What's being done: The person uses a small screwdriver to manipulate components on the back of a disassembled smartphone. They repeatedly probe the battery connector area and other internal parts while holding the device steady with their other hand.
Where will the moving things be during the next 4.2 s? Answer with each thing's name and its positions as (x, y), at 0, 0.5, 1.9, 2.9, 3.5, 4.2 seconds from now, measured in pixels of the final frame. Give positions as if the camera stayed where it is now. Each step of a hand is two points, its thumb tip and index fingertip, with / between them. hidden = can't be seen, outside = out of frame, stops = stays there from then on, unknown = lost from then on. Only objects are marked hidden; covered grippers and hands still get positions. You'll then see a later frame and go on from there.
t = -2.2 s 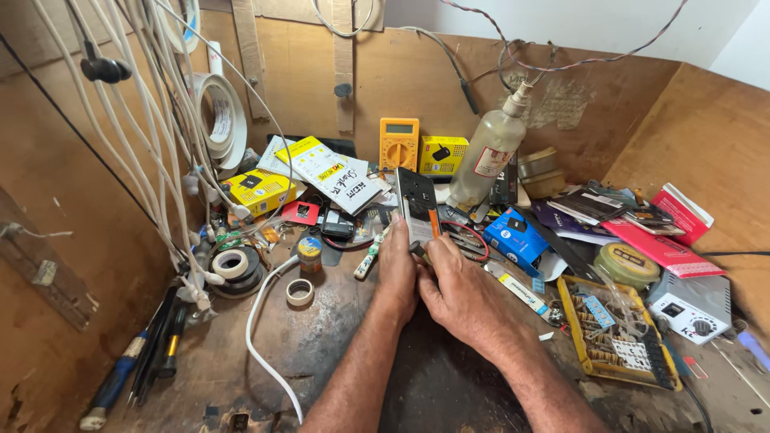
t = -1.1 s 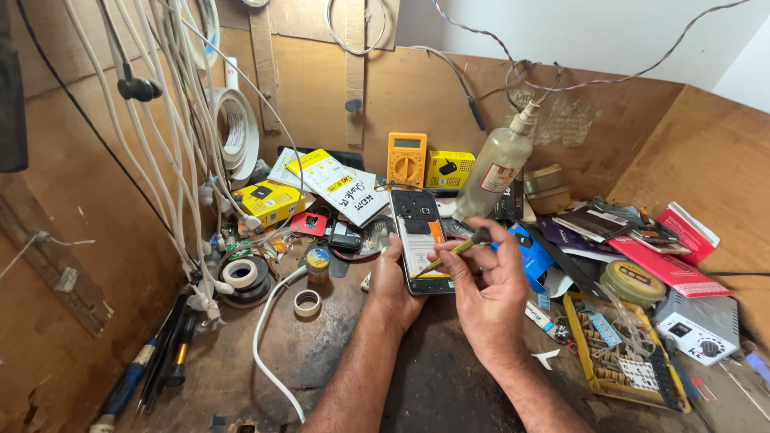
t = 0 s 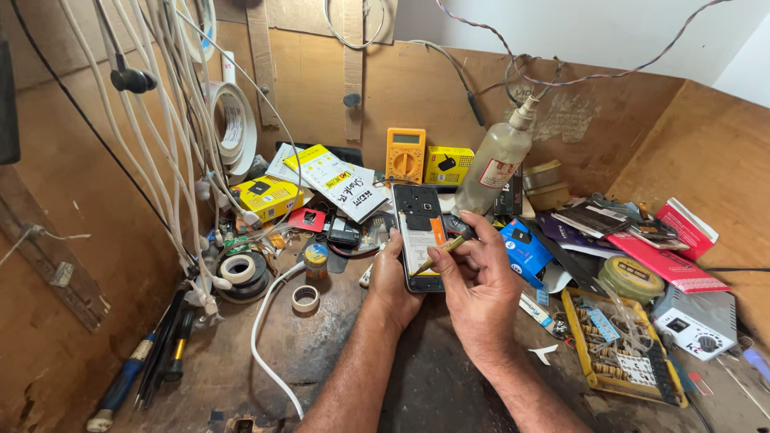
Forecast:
small brass-colored screwdriver: (442, 253) (442, 251) (443, 246) (445, 273) (443, 274) (475, 270)
left hand: (392, 229)/(430, 224) (394, 229)/(430, 225) (394, 232)/(430, 228) (396, 224)/(424, 223) (407, 221)/(425, 218) (385, 221)/(419, 223)
right hand: (434, 254)/(464, 214) (442, 250)/(465, 208) (429, 253)/(460, 206) (426, 276)/(431, 266) (429, 275)/(444, 272) (466, 271)/(475, 268)

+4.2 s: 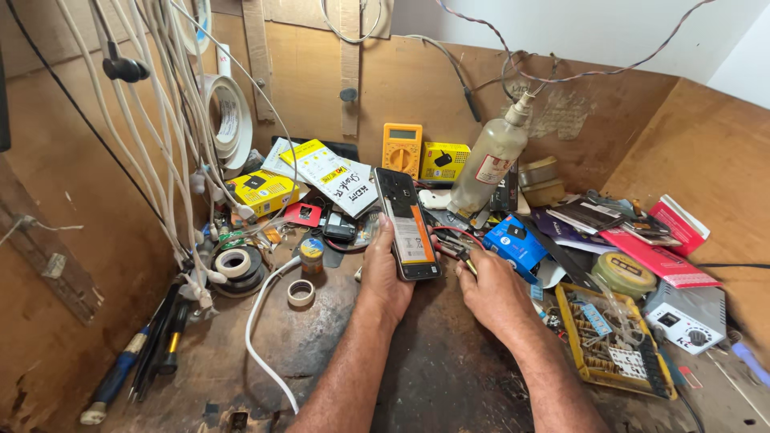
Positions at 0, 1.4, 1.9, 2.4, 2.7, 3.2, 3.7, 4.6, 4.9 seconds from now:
small brass-colored screwdriver: (469, 263) (449, 243) (436, 247) (437, 240) (439, 240) (436, 243) (438, 242) (431, 259) (428, 263)
right hand: (460, 265)/(469, 261) (447, 241)/(471, 211) (429, 249)/(450, 216) (420, 256)/(446, 209) (423, 245)/(446, 206) (419, 252)/(447, 209) (422, 250)/(446, 208) (432, 266)/(439, 262) (433, 273)/(443, 264)

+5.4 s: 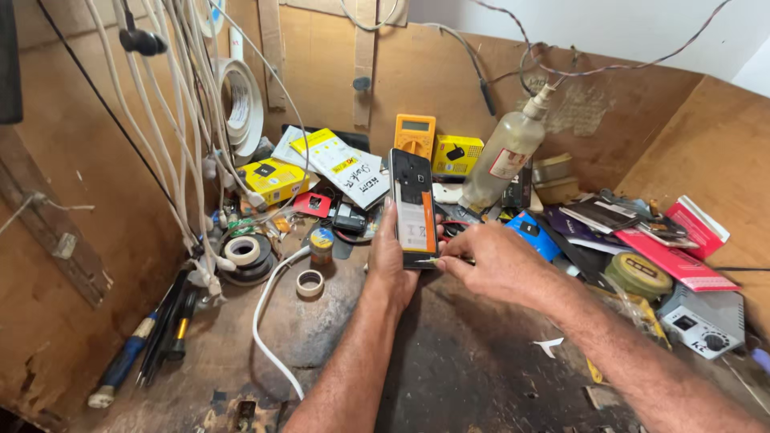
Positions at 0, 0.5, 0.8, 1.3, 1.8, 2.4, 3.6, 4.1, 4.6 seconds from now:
small brass-colored screwdriver: (443, 259) (442, 249) (441, 227) (446, 226) (450, 235) (455, 228) (464, 232) (450, 261) (439, 262)
left hand: (387, 202)/(424, 204) (378, 203)/(411, 198) (373, 206)/(410, 197) (372, 211)/(410, 200) (379, 212)/(420, 204) (378, 211)/(412, 201) (380, 214)/(424, 215) (383, 211)/(421, 214) (391, 210)/(425, 218)
right hand: (442, 268)/(441, 260) (439, 255)/(427, 242) (426, 222)/(451, 195) (431, 232)/(459, 186) (449, 222)/(465, 189) (442, 227)/(466, 189) (463, 229)/(495, 186) (431, 269)/(443, 270) (429, 271)/(439, 268)

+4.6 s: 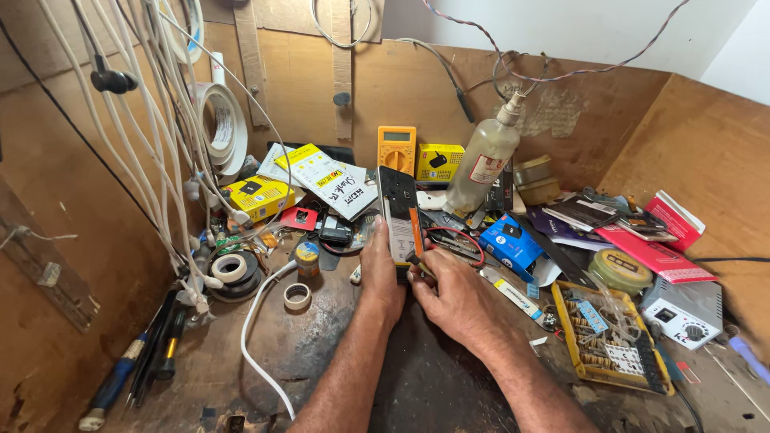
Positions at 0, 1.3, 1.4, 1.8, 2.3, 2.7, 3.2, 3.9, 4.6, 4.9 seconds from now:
opened black smartphone: (401, 220) (388, 226) (388, 226) (390, 226) (392, 227) (392, 228) (392, 228) stops
small brass-colored screwdriver: (422, 267) (458, 261) (460, 260) (474, 226) (453, 239) (449, 242) stops
left hand: (374, 220)/(409, 225) (358, 221)/(393, 218) (358, 221)/(393, 218) (360, 221)/(400, 212) (359, 219)/(401, 209) (360, 223)/(403, 215) (361, 223)/(403, 214) (363, 229)/(399, 219) stops
right hand: (412, 276)/(423, 273) (446, 265)/(455, 259) (450, 267)/(457, 265) (467, 230)/(459, 219) (448, 234)/(479, 202) (443, 240)/(468, 207) (442, 241)/(471, 207) (430, 246)/(450, 208) (435, 238)/(457, 202) (432, 240)/(453, 204)

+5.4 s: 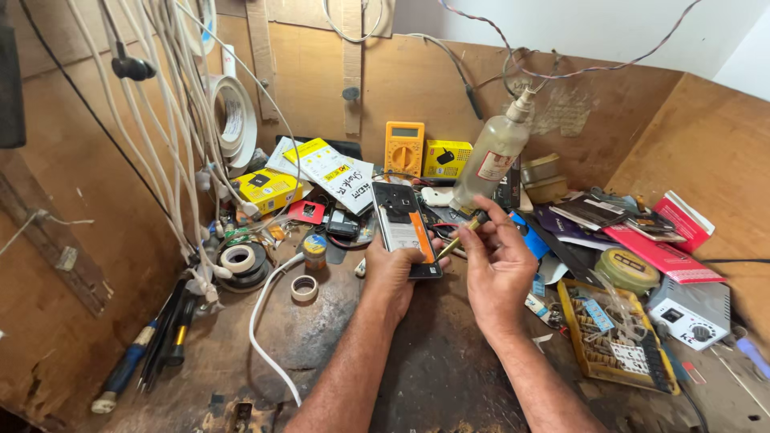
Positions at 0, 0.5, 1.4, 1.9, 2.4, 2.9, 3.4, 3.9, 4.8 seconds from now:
small brass-colored screwdriver: (460, 238) (465, 235) (472, 238) (480, 236) (456, 260) (447, 261) (441, 260) (439, 261) (474, 238)
left hand: (424, 256)/(413, 218) (427, 256)/(417, 222) (431, 258)/(421, 226) (426, 257)/(414, 221) (386, 225)/(414, 222) (392, 223)/(413, 223) (389, 219)/(412, 223) (386, 218)/(408, 221) (423, 259)/(417, 218)
right hand: (460, 225)/(478, 192) (469, 232)/(488, 198) (471, 230)/(497, 194) (482, 234)/(517, 194) (437, 263)/(446, 263) (435, 270)/(446, 266) (434, 269)/(443, 259) (434, 269)/(445, 264) (470, 233)/(501, 203)

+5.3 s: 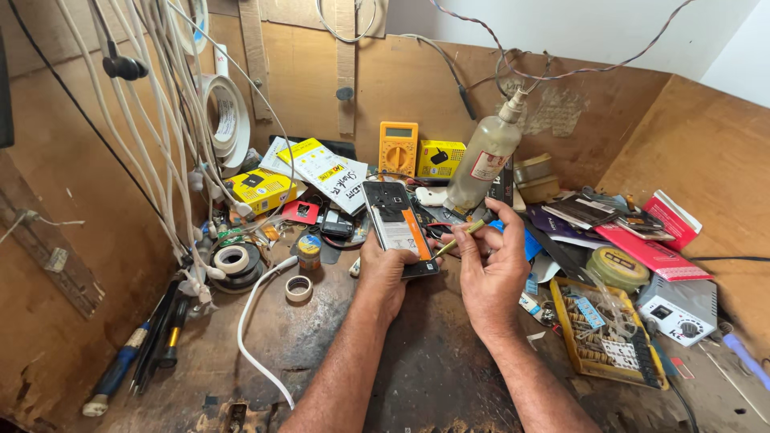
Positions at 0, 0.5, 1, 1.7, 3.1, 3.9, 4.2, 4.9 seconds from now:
small brass-colored screwdriver: (463, 236) (460, 237) (460, 232) (461, 233) (450, 261) (489, 240) (486, 219) (455, 234)
left hand: (415, 257)/(407, 216) (413, 256)/(405, 215) (413, 257)/(405, 216) (413, 258)/(404, 219) (408, 249)/(402, 217) (382, 218)/(391, 214) (359, 220)/(403, 211) (361, 221)/(400, 211)
right hand: (458, 230)/(486, 200) (455, 232)/(485, 203) (450, 227)/(477, 195) (463, 231)/(484, 195) (425, 260)/(438, 256) (474, 233)/(489, 248) (476, 222)/(465, 208) (445, 235)/(475, 199)

